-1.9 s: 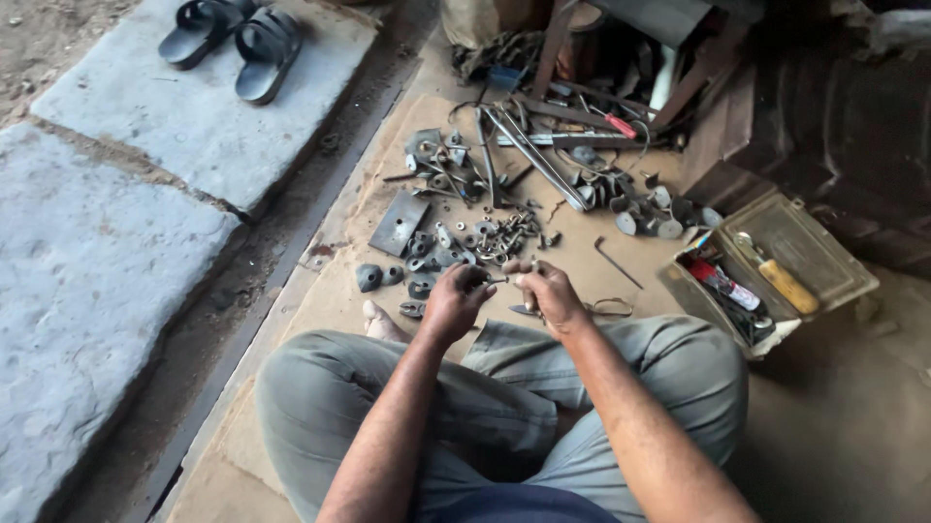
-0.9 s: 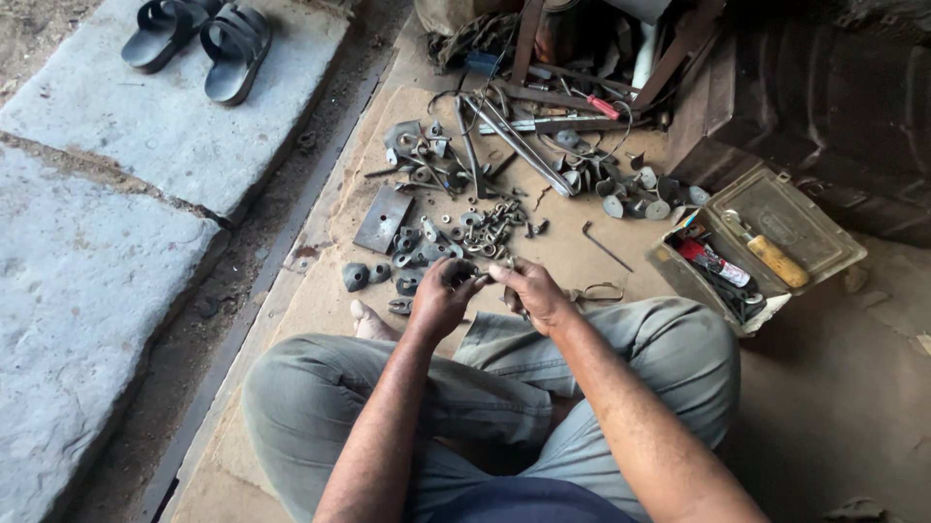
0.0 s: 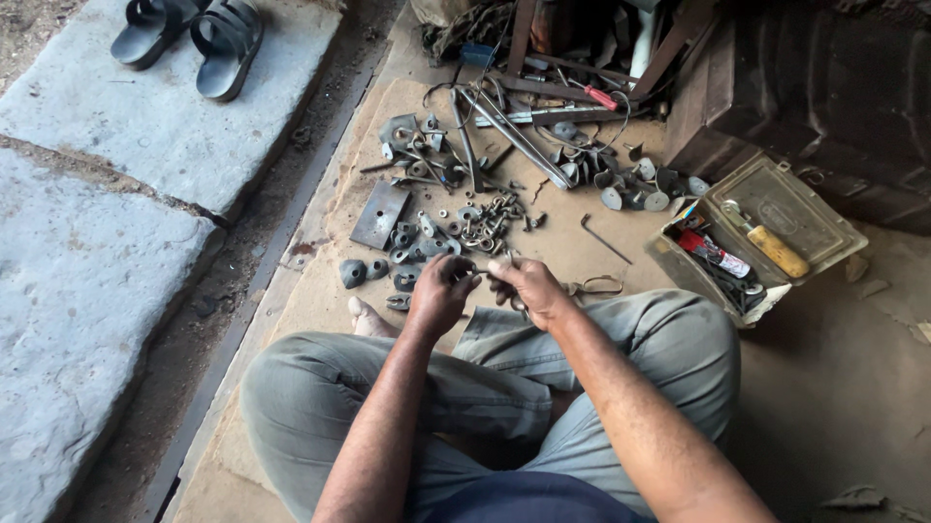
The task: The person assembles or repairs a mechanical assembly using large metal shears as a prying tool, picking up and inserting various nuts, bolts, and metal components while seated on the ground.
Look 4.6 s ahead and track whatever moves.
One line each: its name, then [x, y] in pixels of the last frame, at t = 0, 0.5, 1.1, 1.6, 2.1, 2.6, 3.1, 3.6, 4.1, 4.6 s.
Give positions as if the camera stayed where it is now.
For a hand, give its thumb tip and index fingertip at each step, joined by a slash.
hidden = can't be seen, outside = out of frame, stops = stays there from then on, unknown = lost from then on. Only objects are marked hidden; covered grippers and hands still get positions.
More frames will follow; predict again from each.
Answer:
small open-ended wrench: [514, 282] [511, 272] [510, 268] [558, 229] [662, 176] [702, 161] [619, 201] [495, 256] [547, 238] [564, 249]
disc-headed bolt with dark rubber washer: [461, 270] [461, 269] [455, 271] [428, 262] [461, 239] [492, 222] [510, 232] [445, 243] [439, 240] [425, 249]
left hand: [479, 279]/[469, 269] [480, 275]/[472, 272] [476, 267]/[477, 275] [438, 258]/[445, 267] [486, 242]/[476, 246] [510, 218]/[503, 216] [533, 233]/[524, 229] [466, 236]/[471, 232] [448, 240]/[457, 225] [435, 249]/[435, 234]
right hand: [495, 267]/[491, 273] [490, 282]/[482, 261] [490, 272]/[489, 263] [542, 227]/[536, 226] [655, 168]/[649, 172] [695, 151]/[687, 155] [615, 198]/[615, 201] [500, 268]/[487, 256] [546, 246]/[536, 235] [573, 253]/[574, 253]

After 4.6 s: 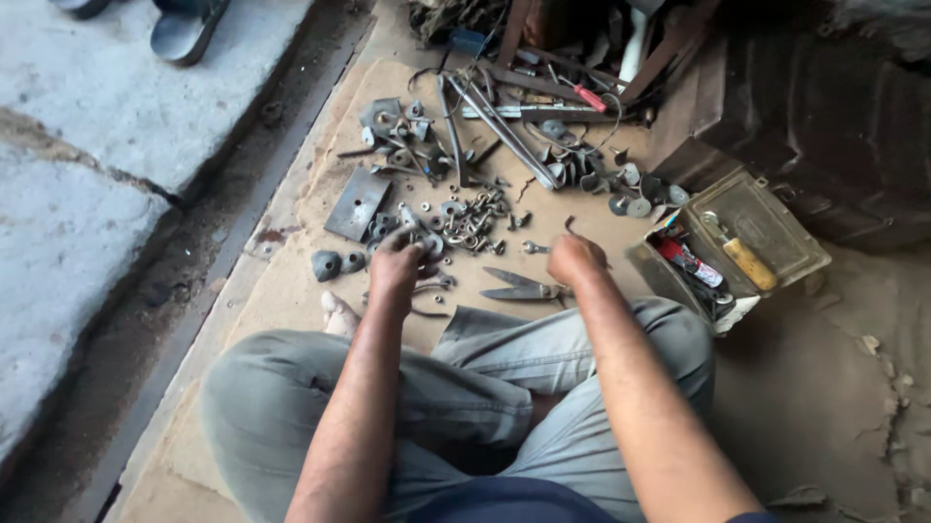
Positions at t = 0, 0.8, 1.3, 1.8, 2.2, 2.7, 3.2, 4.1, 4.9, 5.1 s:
large metal shears: [535, 292] [535, 292] [530, 286] [541, 256] [506, 258] [465, 282] stops
disc-headed bolt with dark rubber washer: [410, 244] [403, 257] [408, 262] [415, 257] [422, 245] [431, 244] [438, 260] stops
left hand: [422, 244]/[422, 229] [390, 249]/[403, 229] [394, 255]/[403, 247] [404, 253]/[409, 247] [415, 243]/[421, 238] [417, 242]/[420, 240] [436, 252]/[439, 253] [441, 253]/[439, 257] [439, 247]/[448, 259] [443, 253]/[449, 264]
right hand: [557, 254]/[557, 255] [567, 296]/[564, 286] [557, 318]/[561, 307] [559, 274]/[568, 261] [489, 276]/[503, 274] [457, 304]/[463, 323] [461, 305]/[454, 324] [463, 307]/[459, 329] [451, 309]/[459, 319] [458, 306]/[458, 319]

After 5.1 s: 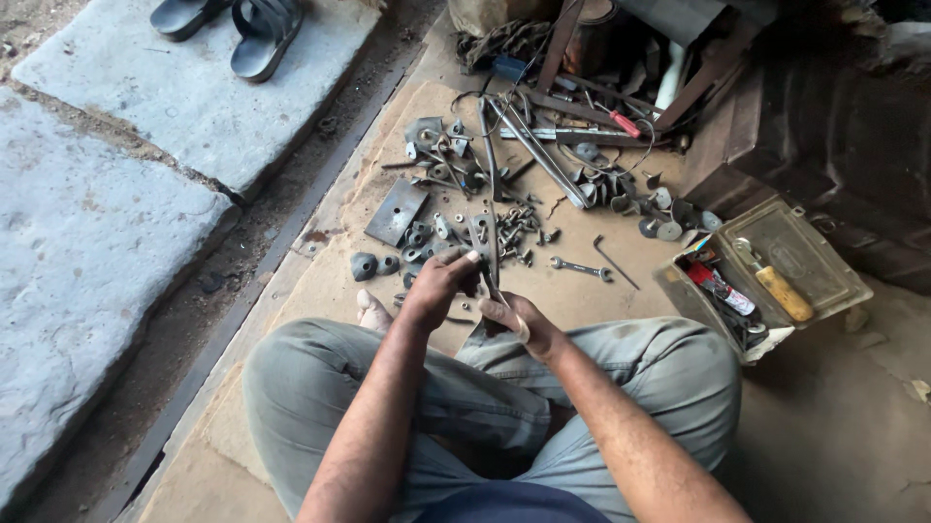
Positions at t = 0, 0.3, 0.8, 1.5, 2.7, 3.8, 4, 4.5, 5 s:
disc-headed bolt with dark rubber washer: [470, 266] [464, 266] [452, 260] [451, 261] [453, 269] [461, 271] [466, 272] [460, 275] [457, 266]
left hand: [474, 255]/[479, 266] [473, 257]/[477, 269] [468, 254]/[472, 264] [458, 242]/[460, 253] [464, 253]/[469, 266] [468, 255]/[474, 262] [471, 258]/[474, 264] [465, 259]/[469, 267] [458, 247]/[463, 253]

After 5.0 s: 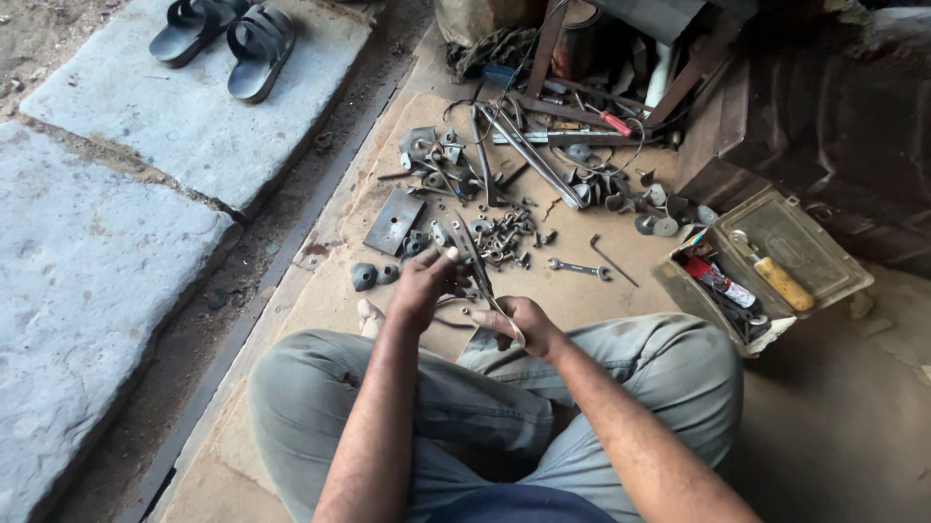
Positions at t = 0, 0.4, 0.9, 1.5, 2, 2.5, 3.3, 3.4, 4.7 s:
large metal shears: [484, 283] [486, 281] [486, 291] [479, 290] [481, 289] [472, 291] [560, 219] [577, 216] [685, 159]
disc-headed bolt with dark rubber washer: [455, 272] [453, 265] [459, 274] [451, 269] [455, 272] [440, 266] [434, 265] [443, 267] hidden
left hand: [455, 253]/[460, 259] [474, 265]/[466, 255] [473, 282]/[467, 270] [464, 270]/[458, 260] [468, 281]/[461, 274] [452, 269]/[451, 257] [459, 267]/[453, 265] [469, 270]/[460, 269] [647, 216]/[644, 204]
right hand: [476, 317]/[490, 328] [476, 311]/[489, 327] [476, 315]/[487, 332] [473, 319]/[489, 331] [477, 311]/[483, 332] [471, 320]/[481, 333] [549, 250]/[562, 264] [566, 245]/[585, 260] [669, 176]/[676, 193]

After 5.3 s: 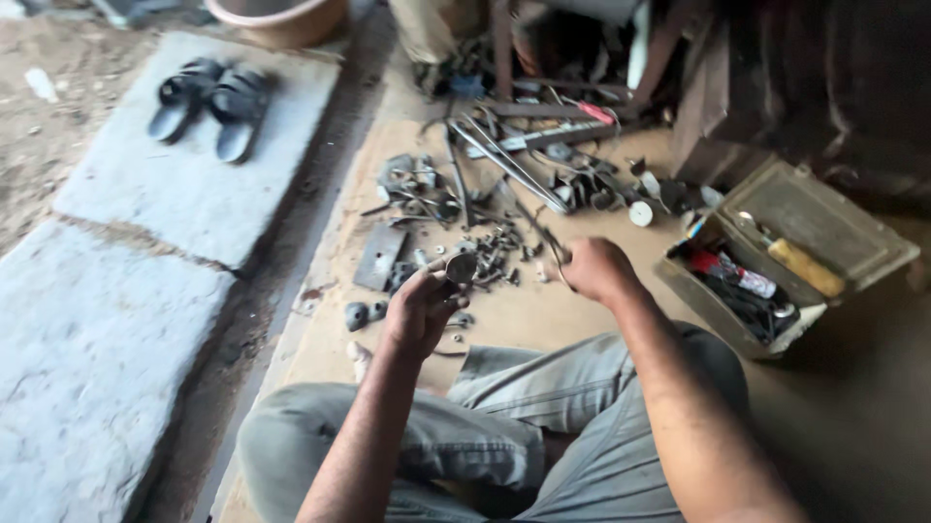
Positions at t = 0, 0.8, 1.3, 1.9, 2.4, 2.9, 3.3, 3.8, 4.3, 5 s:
large metal shears: [547, 240] [433, 322] [417, 338] stops
disc-headed bolt with grey rubber washer: [460, 269] [376, 303] [398, 307] [396, 310] [388, 306] [404, 317] [391, 316] [385, 322] [388, 322] [398, 319]
left hand: [439, 274]/[460, 255] [381, 303]/[376, 280] [396, 309]/[400, 301] [394, 312]/[392, 302] [382, 306]/[384, 301] [401, 316]/[403, 318] [387, 312]/[391, 314] [394, 323]/[399, 327] [394, 320]/[397, 324] [398, 307]/[407, 315]
right hand: [541, 271]/[568, 267] [424, 348]/[441, 364] [413, 359]/[424, 375] [413, 359]/[431, 375] [413, 371]/[435, 376] [414, 370]/[433, 373] [419, 370]/[438, 377] [418, 375]/[439, 378] [416, 374]/[435, 379] [413, 358]/[433, 371]

